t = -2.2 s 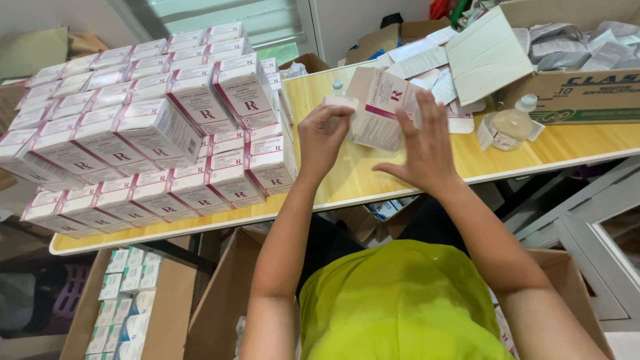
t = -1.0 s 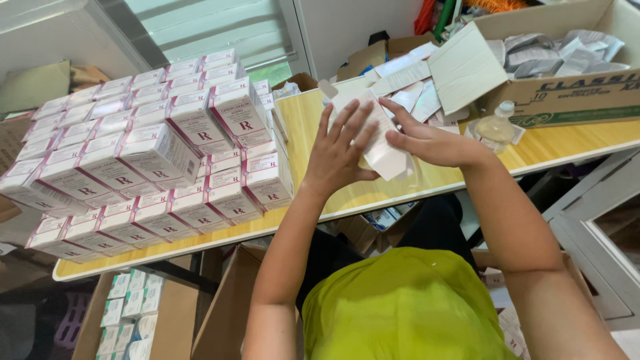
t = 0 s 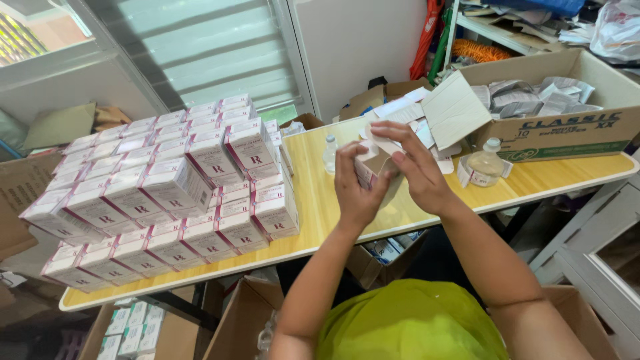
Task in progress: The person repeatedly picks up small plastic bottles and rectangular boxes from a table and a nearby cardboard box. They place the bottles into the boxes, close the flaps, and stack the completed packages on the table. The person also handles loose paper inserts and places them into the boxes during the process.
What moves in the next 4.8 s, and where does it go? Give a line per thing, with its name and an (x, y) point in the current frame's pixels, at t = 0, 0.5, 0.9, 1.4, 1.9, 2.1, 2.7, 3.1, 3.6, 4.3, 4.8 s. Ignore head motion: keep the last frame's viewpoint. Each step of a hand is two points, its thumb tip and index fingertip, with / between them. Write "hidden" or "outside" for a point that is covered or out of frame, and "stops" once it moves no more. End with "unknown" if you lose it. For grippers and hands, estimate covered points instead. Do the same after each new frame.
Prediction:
white and magenta Rx carton: (376, 163) (377, 178) (373, 172) (362, 193) (365, 191) (364, 194) (359, 196) (377, 193) (379, 178) (366, 173) (373, 172)
clear plastic bottle wrapped in a leaflet: (485, 165) (485, 165) (485, 165) (485, 165) (485, 165) (485, 165) (485, 165) (485, 165) (485, 165) (477, 157) (438, 166)
left hand: (391, 173)/(364, 151) (399, 191)/(352, 156) (397, 191)/(353, 155) (334, 161)/(361, 155) (342, 164)/(371, 154) (341, 165)/(369, 154) (334, 170)/(363, 163) (343, 172)/(352, 167) (392, 204)/(359, 168) (383, 198)/(345, 164) (377, 201)/(352, 162)
right hand: (398, 156)/(377, 135) (389, 186)/(371, 163) (385, 204)/(364, 168) (395, 234)/(385, 156) (382, 234)/(375, 168) (383, 232)/(385, 202) (377, 215)/(375, 200) (397, 188)/(393, 177) (424, 168)/(441, 149) (455, 170)/(493, 146) (428, 184)/(440, 152)

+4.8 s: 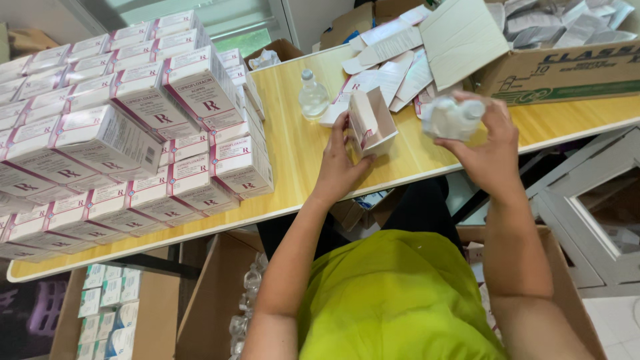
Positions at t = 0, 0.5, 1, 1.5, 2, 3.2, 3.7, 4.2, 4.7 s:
white and magenta Rx carton: (371, 123) (366, 150) (369, 157) (367, 155) (368, 157) (368, 136) (378, 162) stops
clear plastic bottle wrapped in a leaflet: (451, 119) (378, 123) (374, 137) (365, 137) (371, 135) (372, 143) hidden hidden hidden
left hand: (373, 158)/(346, 111) (366, 168)/(366, 136) (367, 167)/(359, 128) (368, 165)/(366, 136) (370, 167)/(363, 123) (377, 163)/(354, 124) (373, 182)/(371, 138) stops
right hand: (435, 141)/(455, 102) (397, 138)/(362, 122) (402, 149)/(361, 115) (389, 153)/(357, 118) (390, 155)/(360, 116) (388, 158)/(370, 126) (402, 174)/(385, 158) (417, 178)/(372, 178) (401, 182)/(374, 178)

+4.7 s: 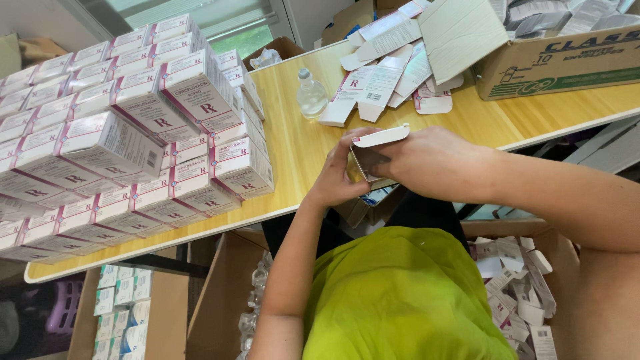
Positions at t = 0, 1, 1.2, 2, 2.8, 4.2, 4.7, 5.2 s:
white and magenta Rx carton: (376, 156) (373, 147) (375, 148) (367, 127) (363, 131) (172, 129) stops
left hand: (369, 180)/(367, 132) (365, 173)/(358, 124) (366, 172)/(361, 125) (357, 146)/(324, 103) (358, 142)/(335, 116) (144, 169)/(96, 141) (177, 166)/(131, 137) (390, 117)/(387, 79)
right hand: (399, 177)/(372, 174) (409, 158)/(385, 145) (399, 161)/(368, 135) (390, 122)/(392, 95) (361, 128)/(361, 121) (175, 151)/(146, 120) (248, 152)/(224, 124) (489, 40)/(498, 24)

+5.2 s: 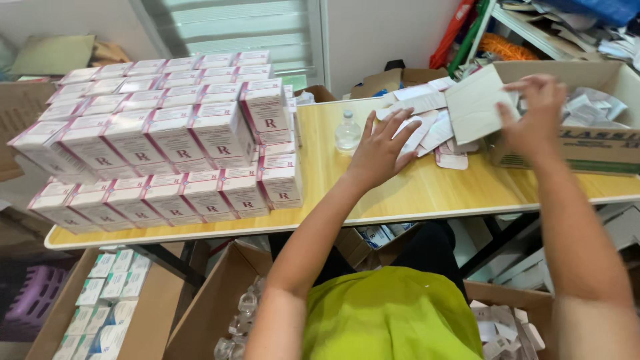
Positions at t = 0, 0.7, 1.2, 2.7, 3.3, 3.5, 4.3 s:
folded white paper leaflet: hidden hidden (542, 69) (361, 134) (357, 139) (355, 136) (361, 132)
left hand: (412, 155)/(415, 123) (361, 131)/(346, 119) (358, 141)/(336, 121) (361, 143)/(340, 125) (351, 135)/(328, 118) (351, 138)/(328, 123) (353, 140)/(334, 122)
right hand: (499, 108)/(508, 98) (529, 110)/(530, 106) (545, 60)/(542, 58) (369, 138)/(368, 129) (361, 142)/(353, 129) (365, 142)/(355, 131) (374, 137)/(363, 126)

